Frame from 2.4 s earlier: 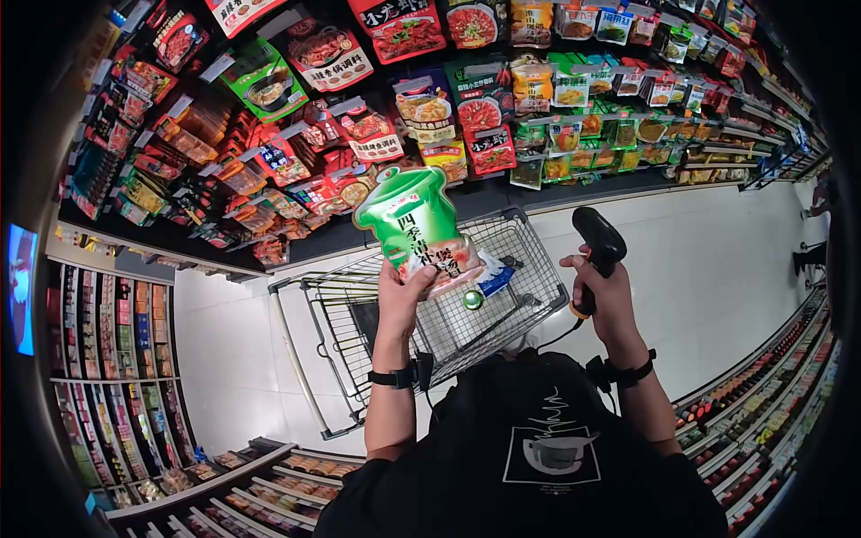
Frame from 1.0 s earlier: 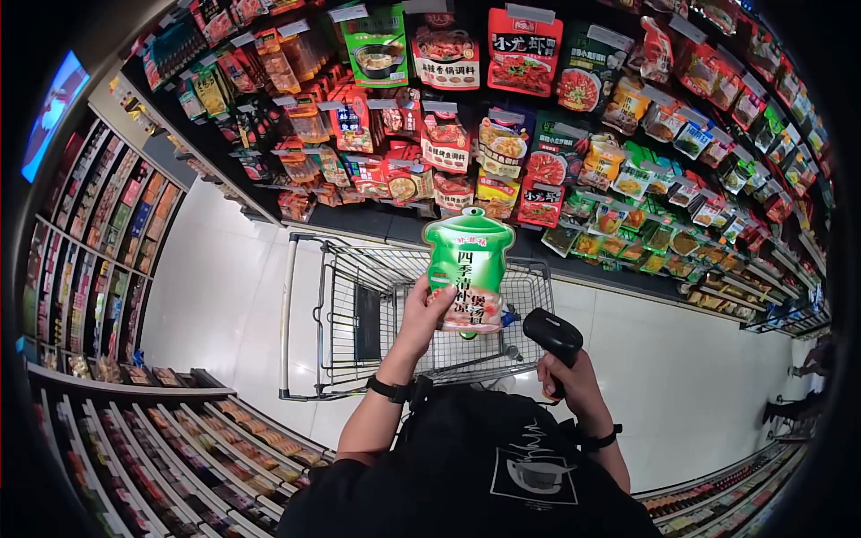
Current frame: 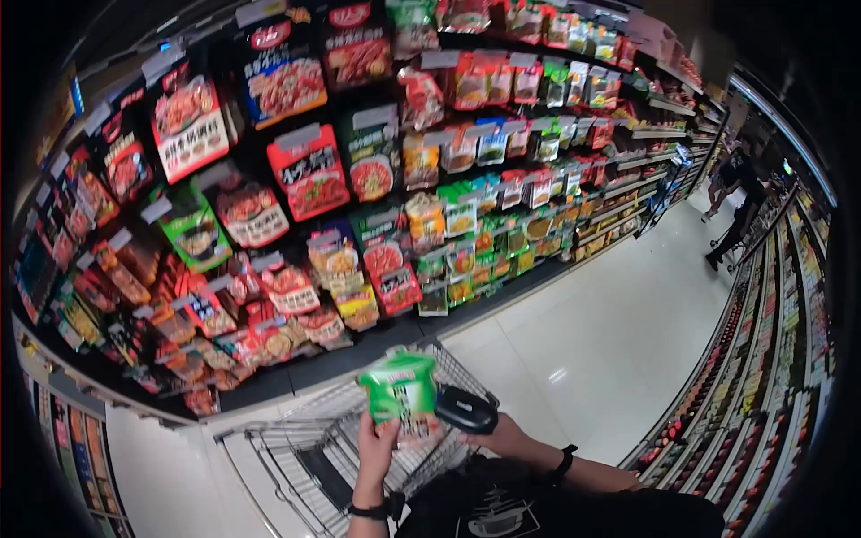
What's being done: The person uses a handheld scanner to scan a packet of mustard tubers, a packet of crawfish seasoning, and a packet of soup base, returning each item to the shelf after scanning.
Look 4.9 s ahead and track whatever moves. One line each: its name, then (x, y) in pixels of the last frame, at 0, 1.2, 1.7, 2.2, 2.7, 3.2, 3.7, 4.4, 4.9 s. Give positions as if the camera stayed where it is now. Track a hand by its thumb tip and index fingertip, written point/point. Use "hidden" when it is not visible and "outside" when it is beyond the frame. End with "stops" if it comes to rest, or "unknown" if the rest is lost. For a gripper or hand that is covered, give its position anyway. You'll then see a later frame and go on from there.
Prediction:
green pot-shaped soup base packet: (404, 397) (309, 479) (323, 465) (341, 416) (501, 350) (583, 324) (560, 272) (490, 211) (463, 96)
black handheld barcode scanner: (467, 413) (392, 482) (413, 451) (565, 385) (626, 361) (647, 340) (634, 294) (577, 224) (551, 201)
left hand: (396, 418)/(385, 401) (325, 471)/(337, 480) (317, 468)/(333, 456) (327, 439)/(346, 418) (485, 359)/(504, 349) (574, 324)/(579, 322) (551, 271)/(552, 268) (494, 214)/(470, 209) (471, 95)/(445, 98)
right hand: (458, 439)/(457, 417) (398, 498)/(408, 497) (413, 467)/(415, 465) (564, 377)/(557, 385) (627, 355)/(621, 362) (646, 335)/(643, 340) (631, 289)/(629, 295) (574, 221)/(572, 227) (548, 198)/(547, 205)

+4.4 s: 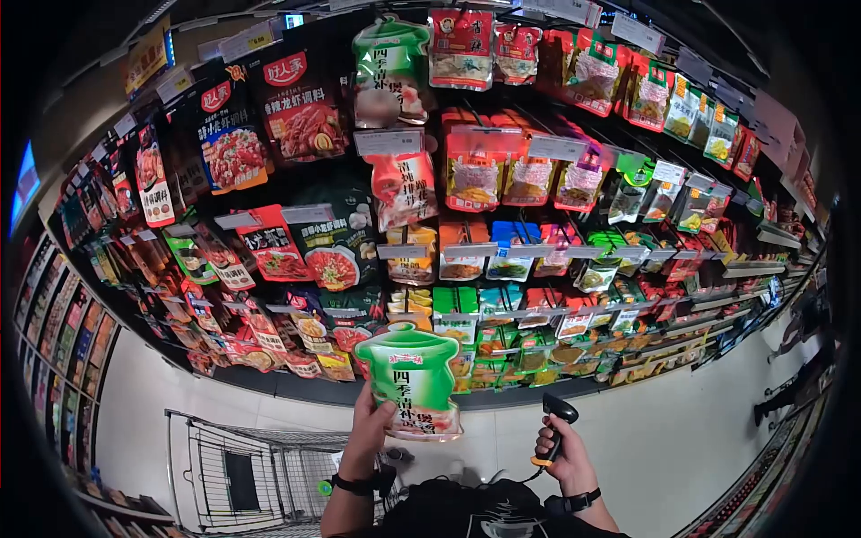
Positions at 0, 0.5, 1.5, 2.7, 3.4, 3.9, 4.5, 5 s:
green pot-shaped soup base packet: (410, 383) (371, 233) (387, 72) (398, 64) (394, 72) hidden hidden hidden
black handheld barcode scanner: (556, 422) (545, 372) (574, 344) (568, 354) (583, 355) (556, 360) (528, 369) (505, 430)
left hand: (393, 400)/(388, 369) (341, 253)/(335, 234) (357, 61)/(362, 68) (365, 49)/(373, 58) (303, 148)/(297, 161) (428, 517)/(407, 512) outside outside
right hand: (554, 417)/(548, 422) (542, 368)/(537, 375) (570, 339)/(566, 346) (564, 348)/(560, 355) (580, 351)/(575, 357) (553, 362)/(548, 366) (528, 374)/(526, 378) (509, 437)/(508, 438)

